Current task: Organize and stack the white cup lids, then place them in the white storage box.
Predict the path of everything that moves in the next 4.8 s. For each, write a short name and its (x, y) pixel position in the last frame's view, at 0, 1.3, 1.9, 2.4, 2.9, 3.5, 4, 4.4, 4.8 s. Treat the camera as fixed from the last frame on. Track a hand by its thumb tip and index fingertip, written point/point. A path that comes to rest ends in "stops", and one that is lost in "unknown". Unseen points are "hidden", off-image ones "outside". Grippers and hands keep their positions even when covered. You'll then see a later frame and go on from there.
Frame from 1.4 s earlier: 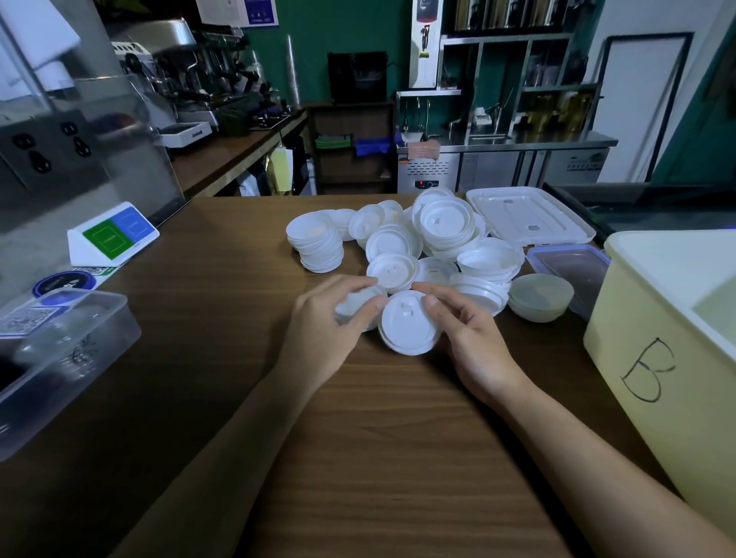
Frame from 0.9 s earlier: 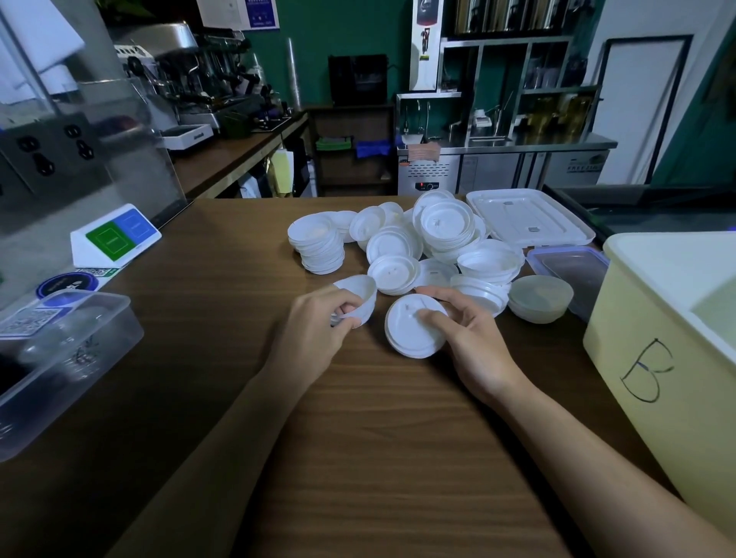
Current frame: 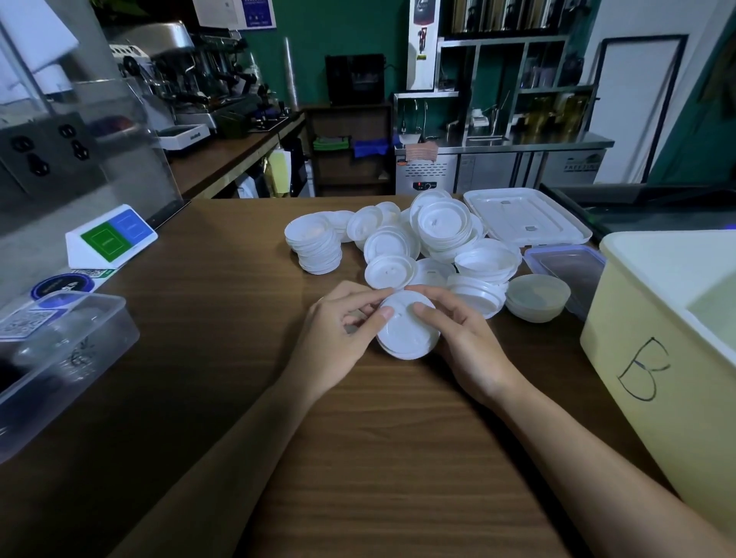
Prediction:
stack of white cup lids: (407, 328) (415, 319) (421, 319) (409, 319) (416, 317) (421, 317) (429, 312) (402, 327) (404, 323)
white cup lid: hidden (359, 302) (385, 299) (409, 313) hidden hidden hidden hidden hidden
white cup lid: hidden (348, 311) (348, 311) (348, 311) (348, 311) (356, 308) (385, 306) (405, 321) (404, 317)
left hand: (386, 310)/(390, 288) (356, 322)/(356, 304) (365, 301)/(370, 277) (385, 306)/(387, 290) (383, 314)/(375, 298) (352, 330)/(364, 314) (362, 307)/(365, 285) (374, 309)/(382, 287) (384, 306)/(388, 288)
right hand: (416, 309)/(405, 295) (416, 314)/(420, 287) (423, 300)/(419, 285) (417, 303)/(413, 278) (422, 301)/(423, 279) (426, 306)/(427, 283) (428, 301)/(427, 275) (408, 303)/(400, 286) (413, 308)/(408, 284)

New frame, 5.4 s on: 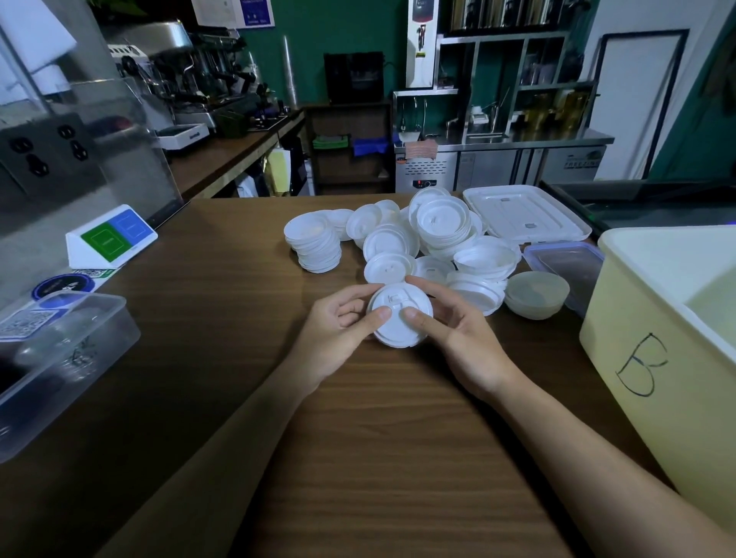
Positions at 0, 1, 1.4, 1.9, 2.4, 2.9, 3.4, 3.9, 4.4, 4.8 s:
stack of white cup lids: (399, 316) (421, 313) (420, 314) (417, 315) (414, 312) (406, 314) (419, 314) (418, 316) (422, 314) (410, 317)
white cup lid: (389, 269) (389, 269) (370, 275) (366, 279) (409, 306) (408, 310) hidden hidden hidden hidden
white cup lid: hidden hidden hidden (360, 318) (360, 313) (360, 309) (360, 305) (357, 292) (392, 308) (408, 314)
left hand: (387, 310)/(386, 286) (372, 300)/(382, 274) (362, 301)/(379, 289) (352, 288)/(345, 265) (392, 309)/(376, 302) (390, 303)/(390, 287) (369, 333)/(363, 308) (363, 297)/(356, 274) (383, 304)/(376, 307) (400, 315)/(382, 306)
right hand: (407, 310)/(406, 281) (423, 306)/(426, 286) (421, 307)/(426, 286) (416, 309)/(422, 286) (428, 293)/(423, 280) (419, 301)/(417, 282) (414, 308)/(423, 284) (415, 309)/(426, 286) (424, 305)/(424, 281) (419, 298)/(415, 284)

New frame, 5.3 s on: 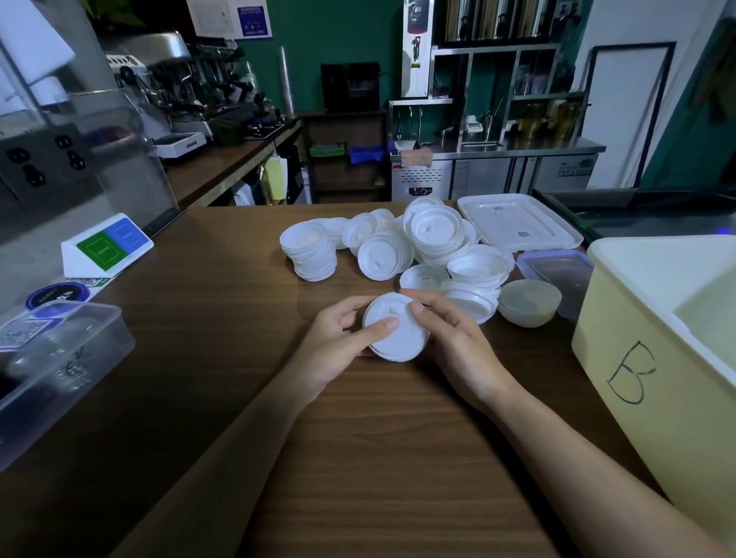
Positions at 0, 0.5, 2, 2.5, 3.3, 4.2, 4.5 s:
stack of white cup lids: (396, 328) (394, 327) (399, 319) (402, 320) (410, 318) (404, 329) (404, 328)
white cup lid: (302, 237) (302, 237) (310, 243) (334, 293) (353, 283) (405, 324) (405, 323)
left hand: (393, 322)/(390, 300) (396, 322)/(384, 298) (312, 267)/(318, 252) (332, 322)/(340, 312) (329, 289)/(336, 269) (389, 317)/(388, 293) (394, 315)/(393, 293)
right hand: (414, 306)/(399, 296) (408, 310)/(408, 281) (402, 318)/(410, 292) (402, 316)/(411, 292) (410, 312)/(417, 286) (406, 310)/(403, 292) (412, 311)/(407, 292)

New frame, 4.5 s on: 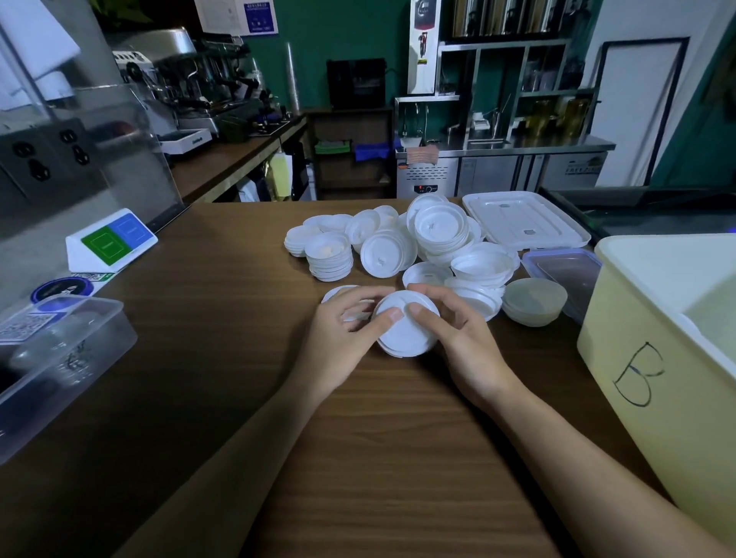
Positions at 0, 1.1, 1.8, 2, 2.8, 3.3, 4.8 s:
white cup lid: (344, 300) (344, 300) (348, 302) (347, 302) (367, 281) (387, 302) (401, 316)
left hand: (396, 313)/(395, 290) (395, 313)/(387, 297) (343, 322)/(360, 306) (339, 326)/(359, 310) (348, 298)/(346, 272) (386, 313)/(368, 274) (377, 302)/(370, 287)
right hand: (414, 308)/(409, 290) (396, 334)/(401, 297) (405, 321)/(420, 288) (405, 322)/(420, 289) (411, 315)/(420, 286) (417, 322)/(423, 289) (407, 319)/(413, 290)

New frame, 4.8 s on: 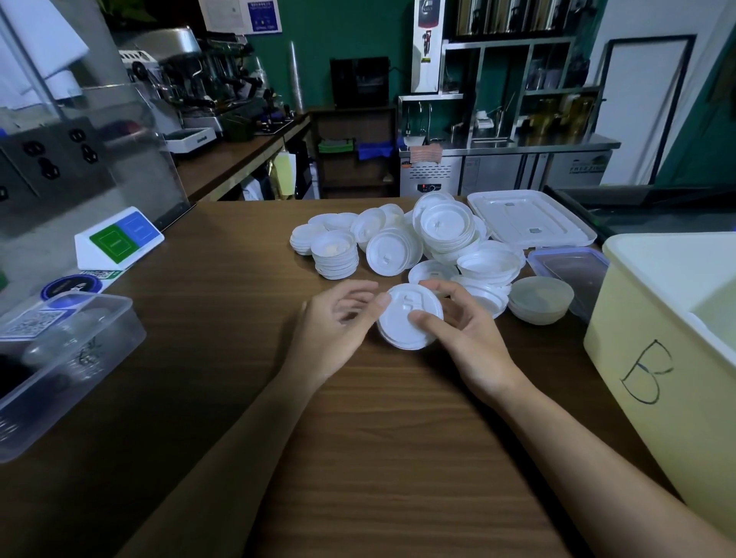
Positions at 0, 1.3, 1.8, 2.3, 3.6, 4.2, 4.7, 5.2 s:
white cup lid: hidden (369, 282) (390, 309) (411, 323) hidden hidden hidden hidden
white cup lid: (332, 244) (332, 244) (332, 244) (332, 244) (332, 244) (334, 249) (343, 275) (361, 282)
short stack of white cup lids: (335, 257) (335, 257) (335, 257) (335, 257) (335, 257) (338, 261) (348, 285) (349, 284)
left hand: (384, 299)/(377, 285) (352, 291)/(355, 260) (374, 298)/(377, 270) (394, 308)/(398, 285) (376, 295)/(373, 276) (326, 272)/(336, 260) (347, 307)/(340, 303) (338, 281)/(347, 257)
right hand: (414, 316)/(420, 288) (420, 308)/(427, 282) (426, 305)/(415, 285) (421, 304)/(403, 293) (413, 316)/(422, 287) (412, 313)/(420, 288) (411, 314)/(421, 288) (419, 306)/(423, 276)

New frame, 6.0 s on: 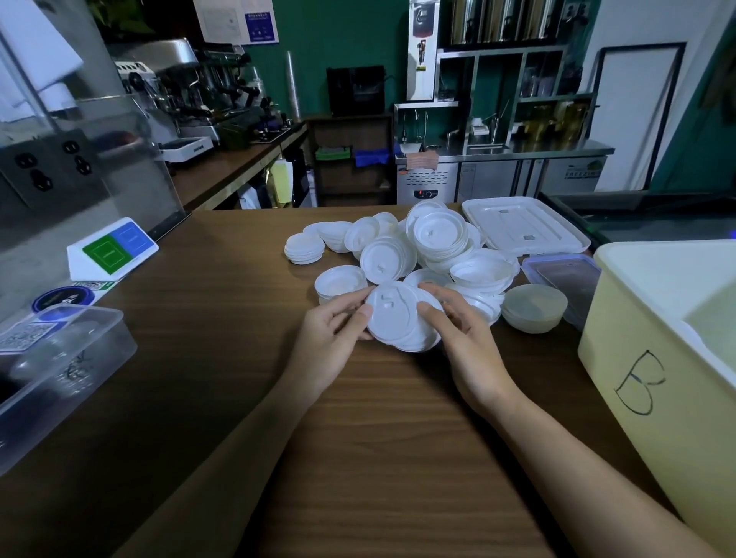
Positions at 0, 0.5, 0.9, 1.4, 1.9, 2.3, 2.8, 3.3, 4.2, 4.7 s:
stack of white cup lids: (415, 322) (410, 323) (401, 328) (401, 327) (401, 327) (413, 317) (418, 324) (410, 322) (404, 325) (403, 325)
white cup lid: (392, 312) (409, 320) (400, 324) hidden hidden hidden hidden hidden hidden hidden
white cup lid: (340, 281) (340, 281) (340, 281) (340, 281) (333, 291) (351, 283) (390, 306) (409, 317) hidden hidden
left hand: (366, 308)/(373, 288) (381, 316)/(384, 293) (384, 315)/(384, 296) (333, 312)/(341, 286) (336, 312)/(340, 302) (348, 292)/(343, 275) (364, 304)/(370, 292) (387, 315)/(388, 303) (334, 321)/(345, 306) (353, 314)/(344, 306)
right hand: (421, 304)/(416, 285) (415, 311)/(412, 292) (403, 318)/(409, 289) (404, 320)/(408, 295) (405, 319)/(409, 295) (414, 311)/(419, 285) (425, 301)/(416, 286) (420, 305)/(414, 287) (403, 320)/(405, 293) (405, 316)/(405, 291)

